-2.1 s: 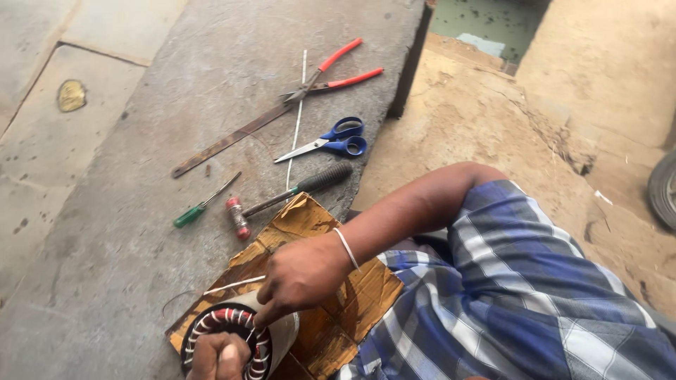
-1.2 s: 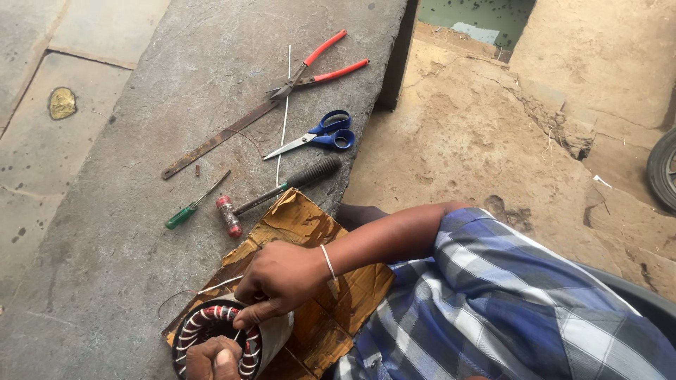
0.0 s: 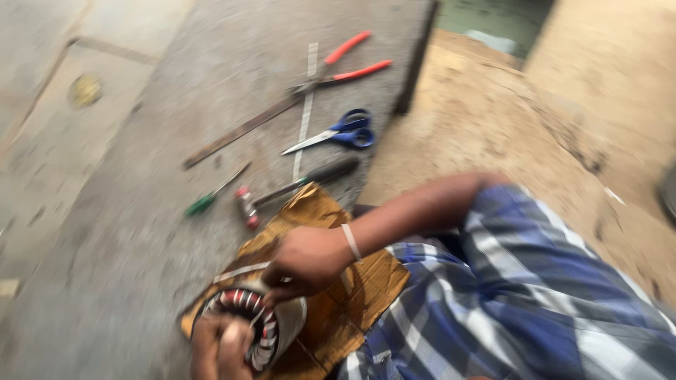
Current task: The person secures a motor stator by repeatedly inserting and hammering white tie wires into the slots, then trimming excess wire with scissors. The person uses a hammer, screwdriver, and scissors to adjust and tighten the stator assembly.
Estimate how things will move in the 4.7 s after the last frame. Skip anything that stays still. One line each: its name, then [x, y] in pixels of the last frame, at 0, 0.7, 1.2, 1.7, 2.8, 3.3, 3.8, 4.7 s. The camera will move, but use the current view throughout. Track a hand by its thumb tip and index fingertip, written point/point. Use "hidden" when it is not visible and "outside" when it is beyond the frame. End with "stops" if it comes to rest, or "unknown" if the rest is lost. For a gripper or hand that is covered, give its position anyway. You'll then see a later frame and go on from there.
green-handled screwdriver: [210, 196] [210, 196] [210, 196] [210, 196] [210, 196] [210, 196] [210, 196] [207, 150]
white tie wire: [241, 271] [233, 343] [235, 361] outside [239, 370] [244, 346] [256, 338] outside
left hand: [241, 320]/[237, 320] [265, 306]/[261, 291] [275, 292]/[264, 292] [301, 321]/[291, 330] [286, 308]/[262, 303] [242, 347]/[248, 345] [254, 320]/[265, 330] [214, 315]/[200, 297]
right hand: [273, 307]/[288, 287] [305, 279]/[300, 275] [283, 278]/[281, 269] [256, 309]/[253, 279] [275, 276]/[281, 278] [295, 274]/[300, 265] [290, 262]/[303, 258] [159, 202]/[159, 195]

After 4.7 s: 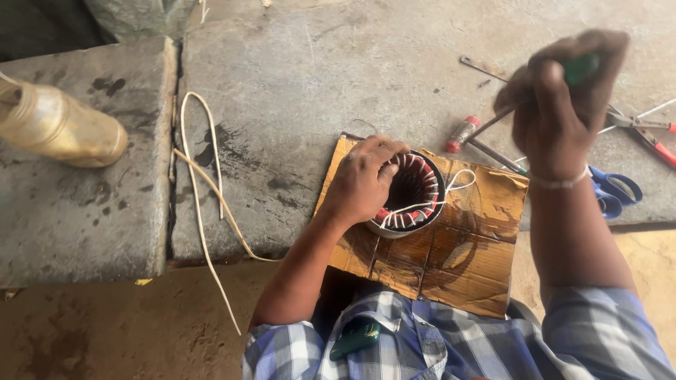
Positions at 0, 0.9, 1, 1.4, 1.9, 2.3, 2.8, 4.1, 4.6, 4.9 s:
green-handled screwdriver: [560, 78] hidden hidden hidden [492, 179] [503, 201] [518, 230] [439, 160] stops
red-tipped hammer: [502, 160] [502, 160] [502, 160] [502, 160] [502, 160] [502, 160] [502, 160] [523, 139] [494, 129] [492, 93]
left hand: [394, 168]/[404, 149] [395, 168]/[404, 152] [396, 168]/[405, 152] [416, 161]/[424, 153] [416, 163]/[428, 156] [416, 163]/[424, 158] [386, 135]/[402, 115] [400, 169]/[405, 147] [398, 170]/[396, 135] [385, 182]/[378, 129]
right hand: [536, 74]/[542, 69] [442, 160]/[436, 179] [446, 149]/[440, 170] [461, 138]/[445, 164] [516, 179]/[481, 183] [437, 163]/[434, 178] [574, 232]/[518, 228] [517, 146]/[504, 125] [498, 155]/[477, 126] [477, 164]/[450, 141]

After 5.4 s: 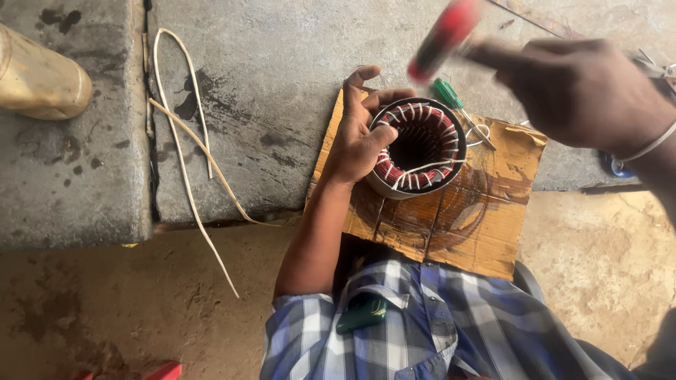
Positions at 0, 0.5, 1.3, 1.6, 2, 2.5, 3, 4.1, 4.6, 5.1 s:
red-tipped hammer: [491, 55] [493, 64] [508, 93] [501, 87] [489, 39] [516, 21] [511, 107] [515, 108] [510, 124] [529, 84]
left hand: [391, 134]/[375, 67] [390, 133]/[378, 68] [391, 131]/[379, 66] [391, 128]/[379, 68] [368, 98]/[369, 63] [357, 92]/[362, 59] [357, 89]/[372, 63] [415, 110]/[414, 75] [414, 110]/[412, 77] [408, 106]/[410, 80]
right hand: [503, 91]/[463, 76] [507, 95]/[474, 73] [536, 120]/[509, 94] [523, 106]/[497, 85] [497, 75]/[461, 55] [511, 67]/[472, 45] [482, 123]/[463, 138] [550, 114]/[534, 91] [519, 136]/[511, 102] [454, 94]/[458, 68]

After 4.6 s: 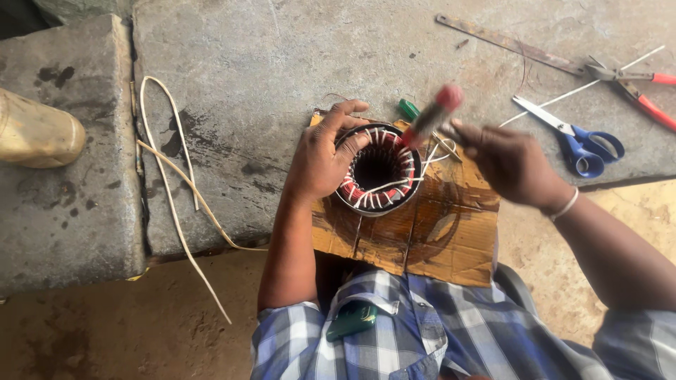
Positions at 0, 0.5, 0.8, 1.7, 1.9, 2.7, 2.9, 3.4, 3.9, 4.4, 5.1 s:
green-handled screwdriver: [416, 117] [416, 117] [450, 65] [370, 73] [387, 99] [366, 96] [361, 96] [346, 93] hidden hidden hidden
red-tipped hammer: [467, 139] [482, 100] stops
left hand: [367, 137]/[362, 107] [363, 133]/[362, 110] [360, 102]/[357, 54] [380, 66]/[397, 71] [383, 56]/[402, 89] [385, 86]/[397, 118] [405, 94]/[406, 128] [323, 66]/[353, 101] [343, 149]/[362, 161] [295, 124]/[330, 131] [365, 125]/[366, 137]
right hand: [473, 151]/[460, 121] [413, 115]/[414, 91] [434, 77]/[441, 63] [402, 174]/[425, 108] [380, 221]/[417, 123] [376, 217]/[413, 143] [378, 217]/[415, 145] [377, 219]/[417, 132] [371, 224]/[418, 122] [380, 226]/[406, 121] [377, 224]/[408, 126]

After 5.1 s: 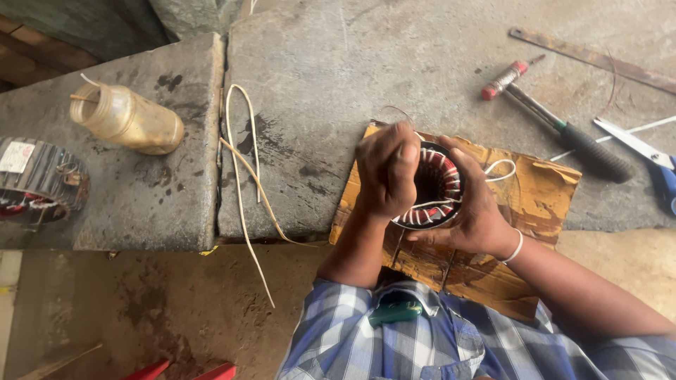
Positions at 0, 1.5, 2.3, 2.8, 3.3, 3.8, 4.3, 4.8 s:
green-handled screwdriver: hidden hidden hidden hidden hidden hidden [360, 215] [392, 223]
left hand: [407, 147]/[409, 157] [396, 112]/[400, 132] [399, 151]/[409, 159] [409, 157]/[419, 160] [409, 171]/[413, 169] [386, 184]/[392, 176] [333, 193]/[350, 193] [371, 224]/[376, 216]
right hand: [416, 242]/[455, 149] [414, 239]/[440, 150] [414, 239]/[436, 154] [415, 241]/[435, 155] [414, 241]/[433, 157] [432, 242]/[436, 147] [418, 247]/[441, 158] [441, 243]/[433, 141]

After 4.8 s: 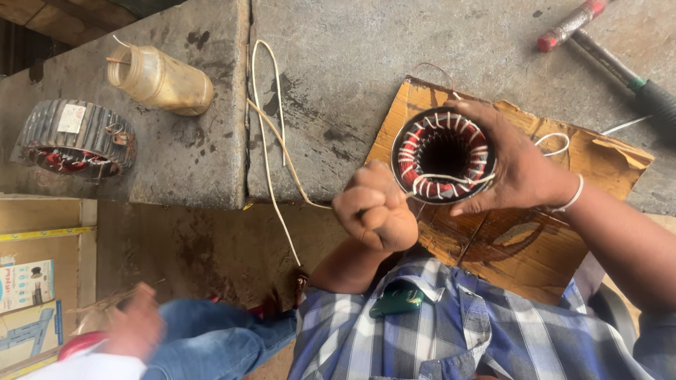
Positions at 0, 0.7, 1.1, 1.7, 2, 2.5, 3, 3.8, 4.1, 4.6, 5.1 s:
motor stator with red windings: [444, 155] [431, 157] [441, 153] [425, 160] [432, 155] [422, 168] [423, 161] [430, 162] [422, 164] [417, 157] [417, 159]
green-handled screwdriver: [399, 198] [358, 187] [361, 193] [366, 202] [368, 188] [372, 163] [376, 138] [378, 146] [361, 148] [337, 151] [344, 131]
left hand: [376, 199]/[384, 189] [323, 182]/[343, 170] [413, 135]/[426, 120] [339, 206]/[353, 190] [393, 146]/[403, 131] [363, 210]/[376, 195] [368, 146]/[383, 126] [379, 147]/[391, 136] [345, 177]/[362, 159] [307, 144]/[334, 132] [329, 120]/[356, 118]
right hand: [461, 217]/[460, 105] [441, 220]/[456, 114] [442, 210]/[445, 107] [479, 153]/[433, 88] [462, 136]/[418, 113] [456, 126]/[416, 120] [443, 138]/[417, 96] [433, 104]/[393, 106] [437, 115]/[397, 113] [431, 122]/[401, 113] [432, 121]/[401, 113]

